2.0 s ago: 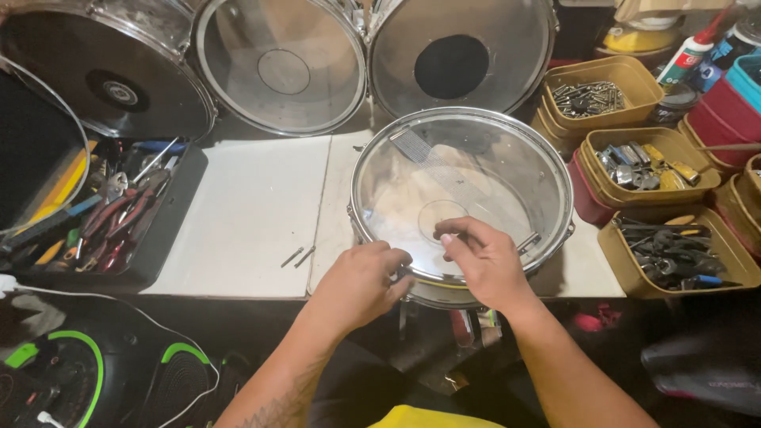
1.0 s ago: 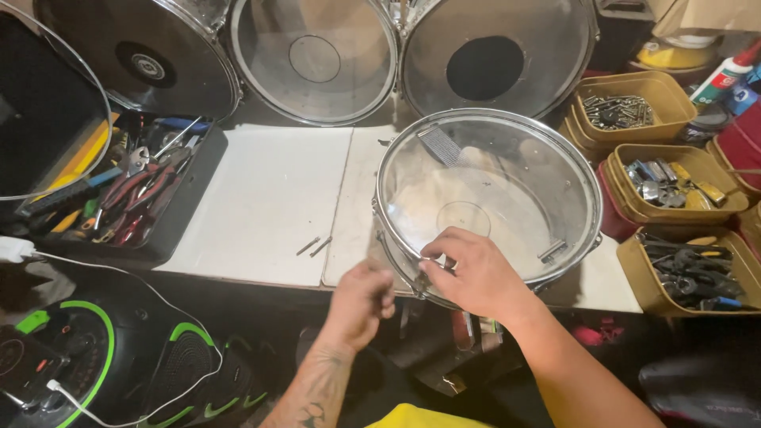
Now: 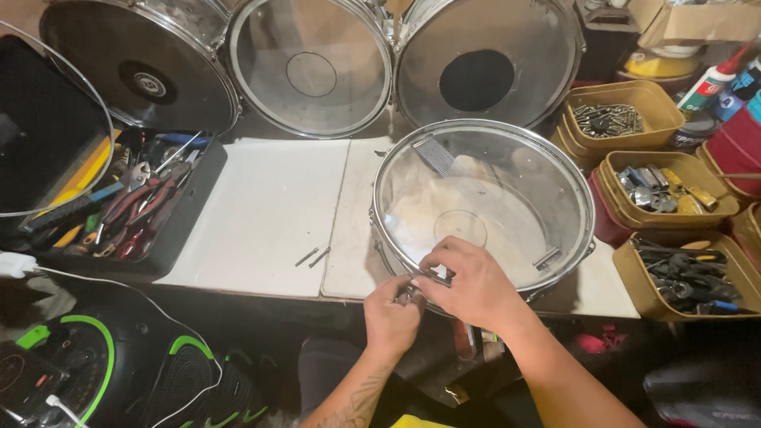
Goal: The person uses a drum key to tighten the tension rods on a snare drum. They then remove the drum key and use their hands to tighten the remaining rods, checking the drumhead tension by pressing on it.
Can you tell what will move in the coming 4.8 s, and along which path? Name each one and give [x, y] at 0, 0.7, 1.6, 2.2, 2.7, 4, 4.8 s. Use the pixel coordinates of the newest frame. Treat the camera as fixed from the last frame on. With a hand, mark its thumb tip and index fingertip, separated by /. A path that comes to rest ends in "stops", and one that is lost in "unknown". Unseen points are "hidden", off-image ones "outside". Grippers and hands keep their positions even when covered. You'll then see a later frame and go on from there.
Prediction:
right hand: [418, 280]/[424, 271] [420, 281]/[429, 274] [434, 282]/[427, 270] [417, 285]/[429, 270] [433, 283]/[427, 267] [431, 283]/[429, 276] [415, 283]/[429, 283]

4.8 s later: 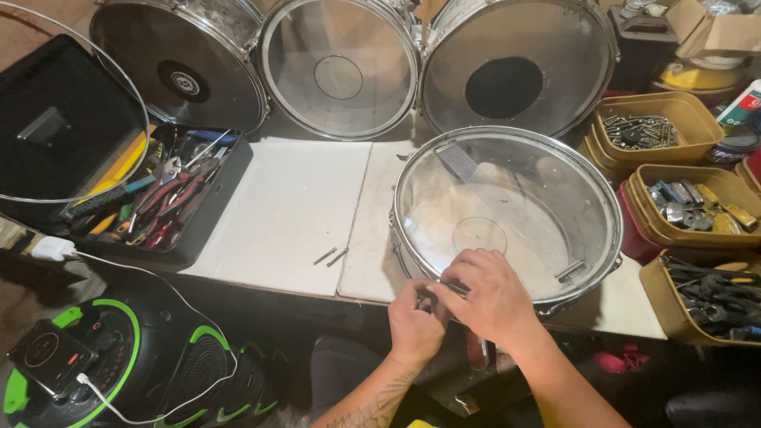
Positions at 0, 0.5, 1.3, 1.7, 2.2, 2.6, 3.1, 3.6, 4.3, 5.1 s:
small metal drum key: [424, 302] [424, 291] hidden hidden [354, 207] [412, 245] [427, 264] [437, 264] hidden hidden
metal tension rod: [433, 290] [433, 279] [326, 248] [322, 253] stops
left hand: [444, 295]/[435, 291] [437, 284]/[436, 272] [327, 251]/[320, 249] [310, 228]/[309, 241] [368, 209]/[372, 199] [430, 256]/[439, 241] [443, 272]/[449, 268] [444, 273]/[435, 267] [472, 259]/[431, 291] [474, 256]/[431, 287]
right hand: [433, 286]/[448, 287] [441, 278]/[445, 274] [446, 270]/[449, 261] [434, 294]/[446, 273] [444, 303]/[455, 288] [560, 264]/[552, 265] [474, 223]/[475, 214] [476, 226]/[474, 218] stops

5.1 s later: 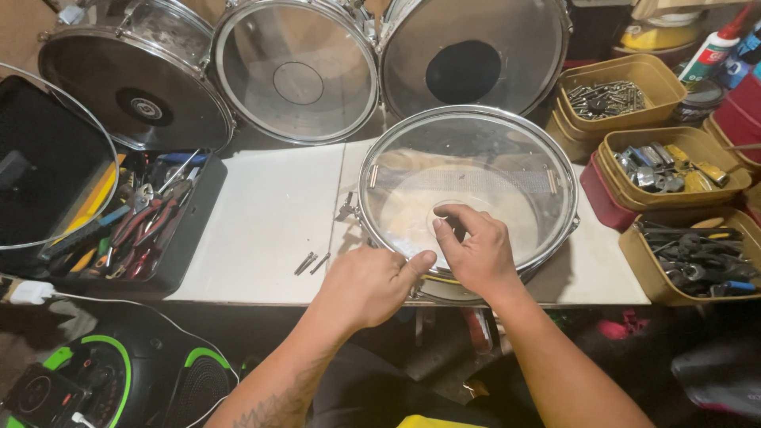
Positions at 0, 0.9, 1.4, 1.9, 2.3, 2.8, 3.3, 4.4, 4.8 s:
metal tension rod: hidden hidden hidden hidden hidden [417, 270] [403, 282] stops
left hand: [432, 255]/[400, 288] [432, 253]/[402, 285] [435, 257]/[396, 282] [425, 254]/[393, 283] [429, 257]/[396, 277] [396, 256]/[392, 257] [398, 284]/[397, 276] [406, 283]/[398, 273] [406, 285]/[406, 275]
right hand: [438, 222]/[434, 215] [440, 222]/[437, 211] [467, 258]/[470, 262] unknown

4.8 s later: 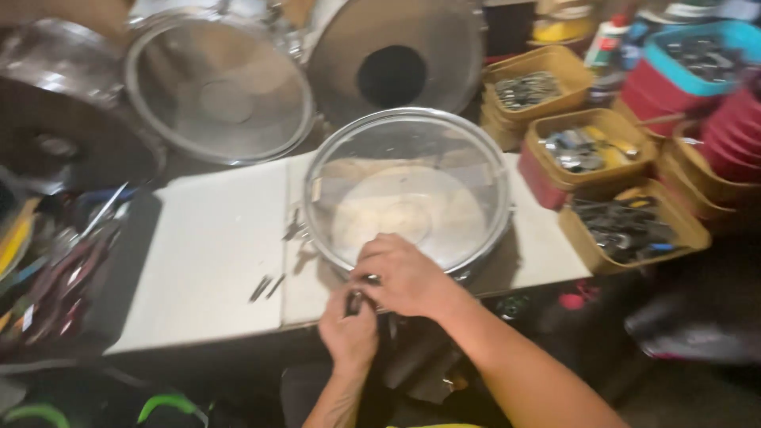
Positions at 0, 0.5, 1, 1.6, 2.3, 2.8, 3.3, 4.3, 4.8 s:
small metal drum key: [353, 303] [350, 304] [350, 305] [347, 303] [341, 308] [335, 301] [339, 283] [347, 250] [367, 254]
metal tension rod: [358, 288] [350, 289] [349, 291] [345, 293] [345, 290] [344, 287] [231, 283] [241, 293] [241, 293]
left hand: [361, 294]/[360, 284] [363, 289]/[355, 282] [361, 288]/[358, 285] [363, 292]/[359, 290] [356, 292]/[349, 285] [349, 284]/[346, 282] [231, 295]/[227, 296] [352, 261]/[358, 242] [354, 261]/[364, 261]
right hand: [354, 283]/[355, 279] [354, 283]/[354, 281] [354, 290]/[353, 279] [349, 291]/[360, 277] [355, 278]/[352, 264] [349, 280]/[351, 262] [350, 315]/[356, 284] [414, 200]/[417, 199] [389, 213]/[389, 211]

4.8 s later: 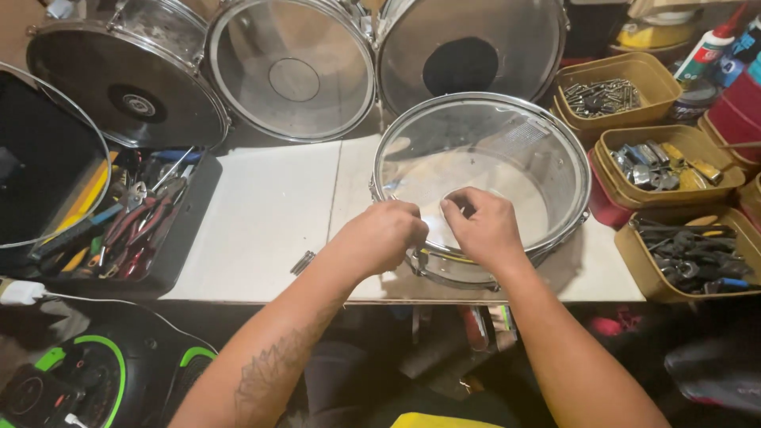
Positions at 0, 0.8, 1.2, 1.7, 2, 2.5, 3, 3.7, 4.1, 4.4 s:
small metal drum key: [419, 241] hidden hidden hidden hidden hidden hidden [388, 269] hidden hidden
left hand: [406, 246]/[415, 247] [437, 222]/[402, 246] [445, 220]/[408, 258] [442, 216]/[407, 261] [443, 214]/[406, 262] [441, 212]/[404, 261] [438, 231]/[406, 243] [415, 266]/[411, 262] [395, 267]/[385, 250] [402, 263]/[397, 247]
right hand: [445, 204]/[445, 202] [446, 205]/[444, 205] [447, 205]/[444, 205] [446, 205]/[443, 206] [446, 204]/[443, 205] [446, 205]/[443, 207] [446, 206]/[443, 207] [419, 241]/[417, 234] [424, 249]/[413, 241] [421, 251]/[417, 242]

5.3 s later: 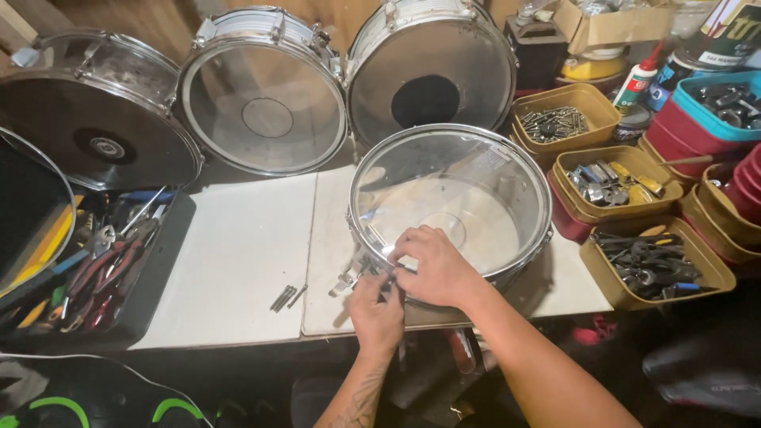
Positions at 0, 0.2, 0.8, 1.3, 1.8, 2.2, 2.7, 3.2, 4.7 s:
small metal drum key: [384, 290] [382, 289] [381, 290] [381, 290] [383, 290] [383, 289] [368, 276] hidden hidden
metal tension rod: [391, 275] [388, 278] [386, 278] [387, 277] [391, 274] [389, 276] [386, 265] [269, 290] hidden
left hand: [394, 282]/[394, 278] [397, 281]/[393, 278] [395, 282]/[392, 279] [397, 281]/[390, 278] [395, 283]/[392, 280] [395, 283]/[391, 277] [386, 264]/[380, 260] [271, 300]/[265, 300] [391, 269]/[392, 273]
right hand: [390, 275]/[396, 268] [387, 271]/[404, 272] [390, 274]/[393, 266] [392, 275]/[395, 270] [394, 281]/[391, 266] [393, 277]/[391, 261] [395, 267]/[392, 247] [390, 308]/[399, 279] [436, 226]/[433, 223]

